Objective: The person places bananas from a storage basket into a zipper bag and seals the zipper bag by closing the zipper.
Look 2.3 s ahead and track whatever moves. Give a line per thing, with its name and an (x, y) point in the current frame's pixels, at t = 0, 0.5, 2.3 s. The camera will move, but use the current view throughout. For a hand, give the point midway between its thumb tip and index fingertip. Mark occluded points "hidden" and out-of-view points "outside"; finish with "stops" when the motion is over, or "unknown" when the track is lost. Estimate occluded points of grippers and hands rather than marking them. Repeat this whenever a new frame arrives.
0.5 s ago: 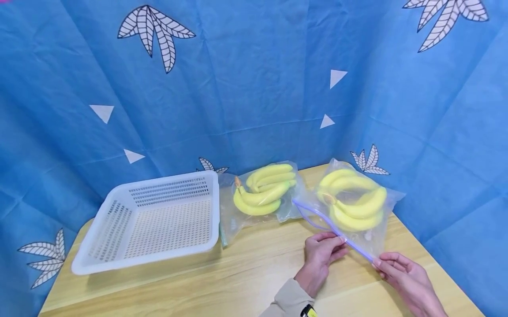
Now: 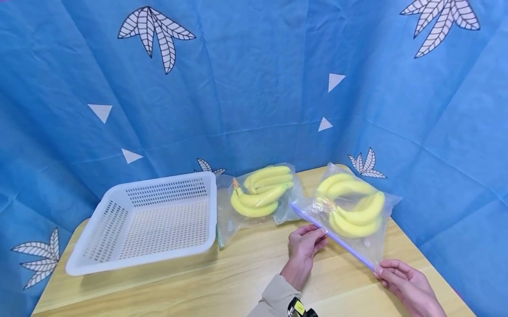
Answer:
clear bag of bananas with purple zipper: (349, 211) (350, 213) (331, 201)
left hand: (321, 231) (307, 222) (280, 236)
right hand: (375, 269) (378, 274) (370, 212)

